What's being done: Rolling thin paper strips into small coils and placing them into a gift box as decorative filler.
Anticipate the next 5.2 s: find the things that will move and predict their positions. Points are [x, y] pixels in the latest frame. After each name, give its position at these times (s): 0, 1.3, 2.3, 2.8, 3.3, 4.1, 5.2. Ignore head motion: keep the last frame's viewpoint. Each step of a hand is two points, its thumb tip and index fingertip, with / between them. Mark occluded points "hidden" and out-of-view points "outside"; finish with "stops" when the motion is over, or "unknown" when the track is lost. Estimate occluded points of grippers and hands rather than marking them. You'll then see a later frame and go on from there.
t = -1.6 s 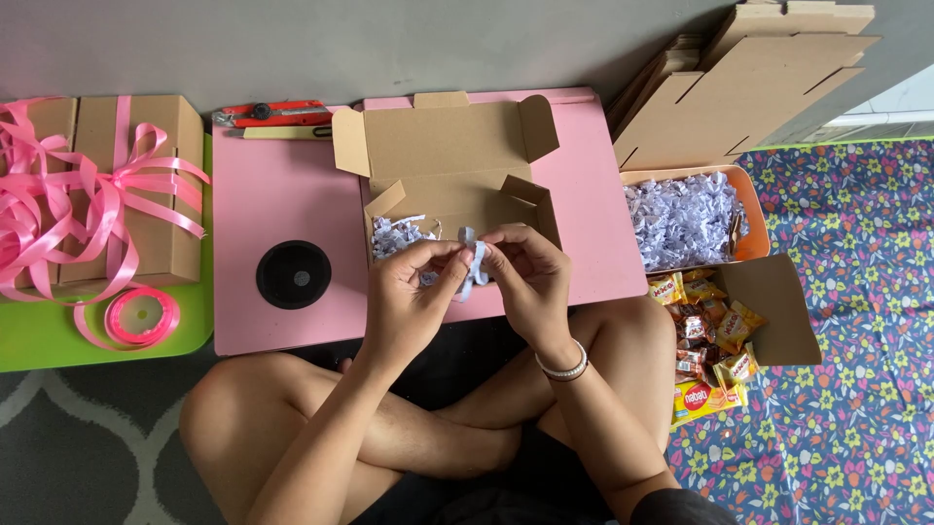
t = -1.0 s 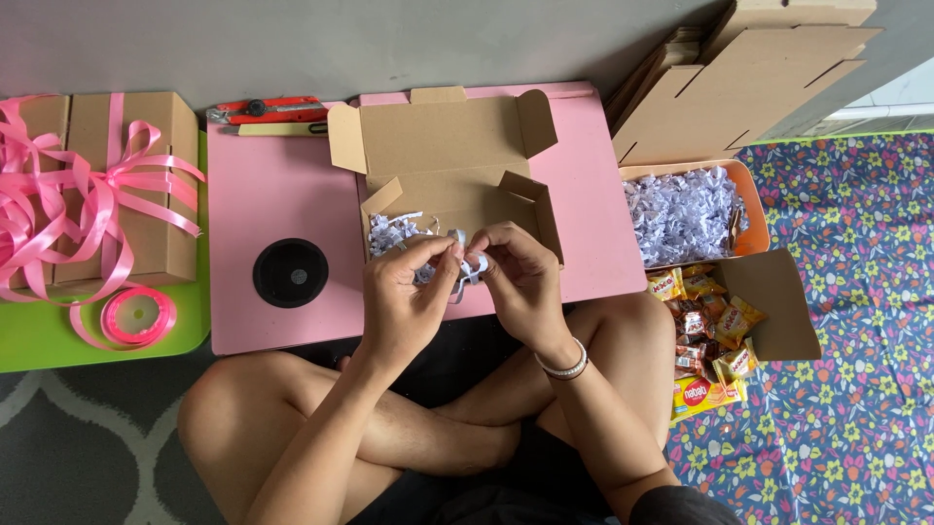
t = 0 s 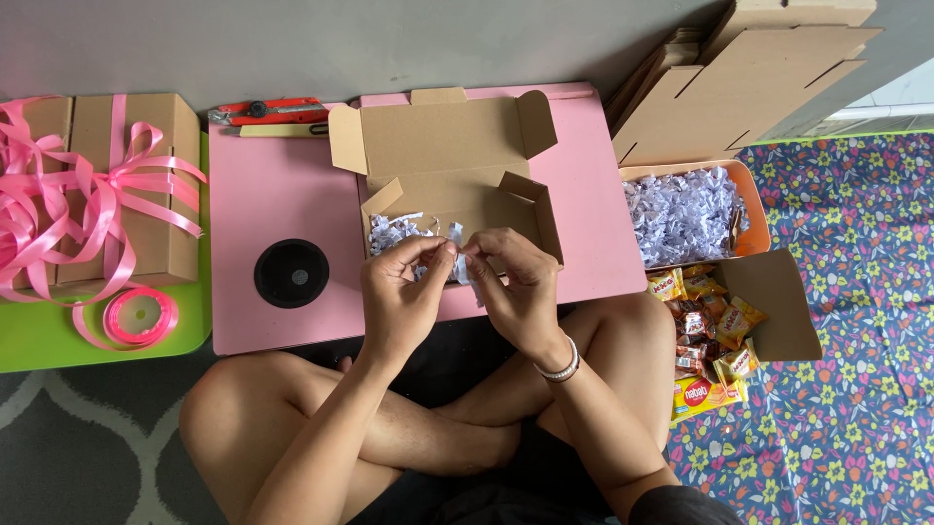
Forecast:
white paper strip: [461, 262] [464, 254] [462, 254] [466, 255] [483, 255] [455, 252] hidden
left hand: [454, 247]/[463, 254] [465, 247]/[468, 244] [460, 246]/[465, 242] [435, 231]/[439, 231] [484, 248]/[481, 247] [431, 206]/[463, 199] [409, 215]/[463, 175]
right hand: [464, 251]/[464, 252] [473, 251]/[473, 240] [470, 251]/[468, 240] [502, 232]/[500, 228] [501, 234]/[472, 246] [441, 283]/[441, 244] [426, 256]/[408, 167]

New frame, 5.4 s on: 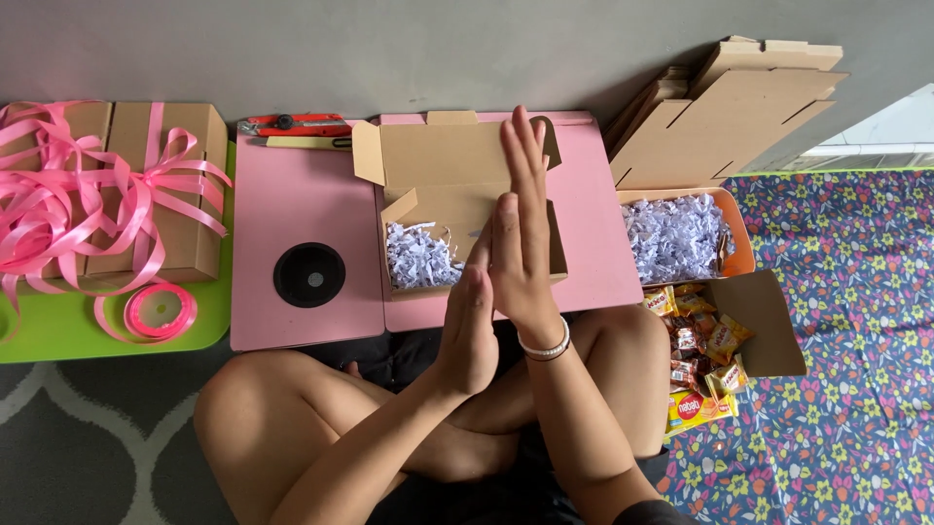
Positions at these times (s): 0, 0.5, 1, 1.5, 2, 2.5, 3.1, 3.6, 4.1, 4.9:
left hand: [480, 263]/[502, 197] [508, 305]/[479, 187] [549, 292]/[553, 279] [477, 245]/[469, 256] [472, 334]/[465, 335] [464, 340]/[469, 347] [430, 246]/[451, 232] [441, 249]/[455, 247] [457, 260]/[480, 263] [541, 283]/[537, 230]
right hand: [508, 191]/[504, 121] [578, 194]/[552, 127] [612, 178]/[559, 141] [712, 213]/[700, 216] [652, 252]/[652, 241] [640, 251]/[645, 245] [646, 250]/[647, 244] [655, 261]/[650, 249] [647, 245]/[648, 241] [658, 238]/[643, 237]

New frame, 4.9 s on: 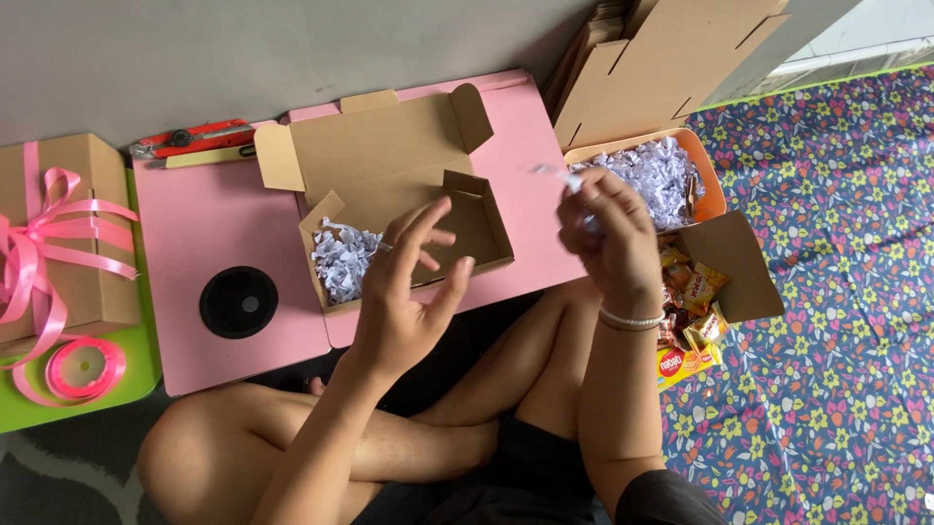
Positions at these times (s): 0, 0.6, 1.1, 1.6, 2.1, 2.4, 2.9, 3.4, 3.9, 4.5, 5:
long white paper strip: [575, 185] [382, 249] [345, 252] [363, 250] [402, 237] [400, 227] [448, 224] [437, 273] [415, 269] [392, 267] [404, 259]
left hand: [464, 258]/[446, 202] [369, 234]/[380, 225] [325, 226]/[340, 223] [347, 229]/[361, 220] [379, 235]/[383, 221] [358, 233]/[354, 220] [350, 254]/[364, 265] [415, 310]/[410, 268] [409, 270]/[421, 269] [394, 260]/[404, 248] [406, 267]/[408, 258]
right hand: [591, 187]/[576, 188] [534, 195]/[518, 201] [570, 170]/[533, 190] [410, 233]/[403, 254] [404, 256]/[406, 233] [458, 220]/[446, 209] [510, 195]/[509, 184] [458, 247]/[467, 229] [438, 254]/[434, 237] [423, 238]/[412, 225] [408, 258]/[405, 258]

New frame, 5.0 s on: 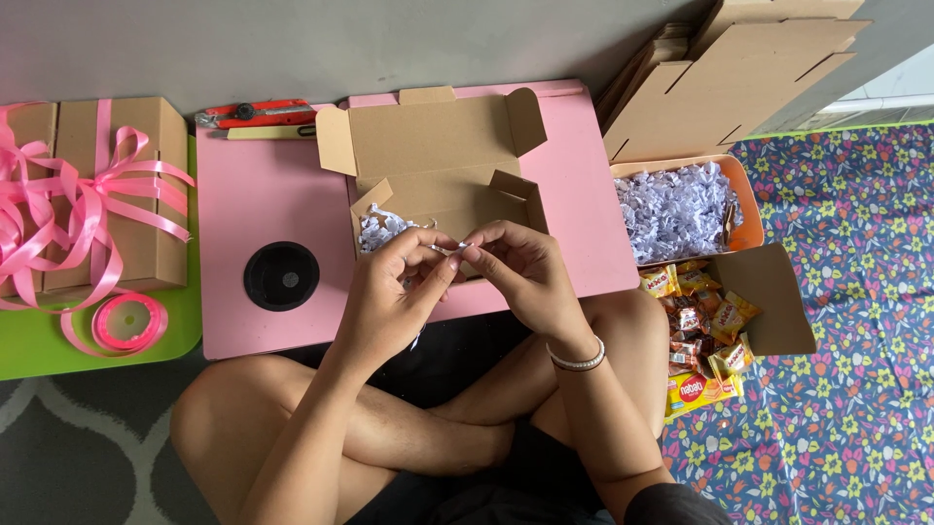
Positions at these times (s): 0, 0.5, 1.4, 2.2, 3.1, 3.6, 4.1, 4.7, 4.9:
left hand: [456, 260]/[457, 251] [452, 255]/[463, 260] [443, 244]/[452, 240] [440, 244]/[451, 255] [454, 245]/[458, 250] [451, 239]/[459, 246] [450, 242]/[460, 249] [454, 244]/[461, 253] [445, 243]/[459, 249]
right hand: [458, 252]/[455, 251] [481, 241]/[465, 237] [462, 245]/[455, 239] stops

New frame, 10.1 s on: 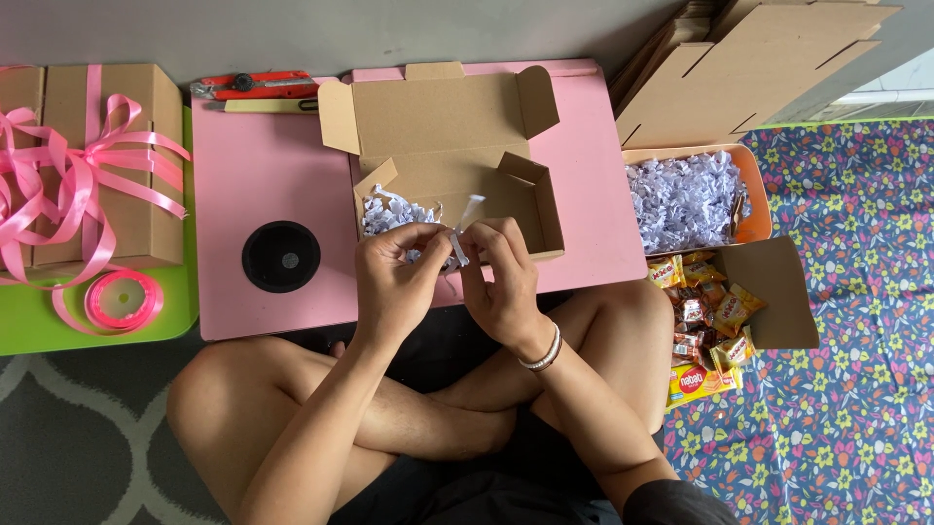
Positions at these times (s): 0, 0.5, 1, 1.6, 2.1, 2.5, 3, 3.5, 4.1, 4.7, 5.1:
long white paper strip: [458, 238] [463, 227] [457, 245] [453, 229] [463, 235] [455, 248] [436, 234] [444, 228] [451, 225] [448, 238] [454, 228]
left hand: [447, 239]/[460, 242] [461, 226]/[464, 229] [459, 226]/[467, 228] [450, 218]/[456, 223] [450, 218]/[457, 223] [451, 225]/[460, 231] [431, 208]/[437, 216] [441, 212]/[447, 215] [451, 224]/[450, 222] [445, 220]/[456, 224] [458, 220]/[459, 221]
right hand: [466, 239]/[458, 241] [466, 235]/[468, 223] [469, 226]/[463, 226] [461, 219]/[458, 202] [471, 218]/[468, 216] [458, 225]/[458, 223] [477, 207]/[480, 212] [449, 227]/[454, 217] [458, 222]/[461, 214] [457, 222]/[457, 222] [458, 226]/[462, 226]

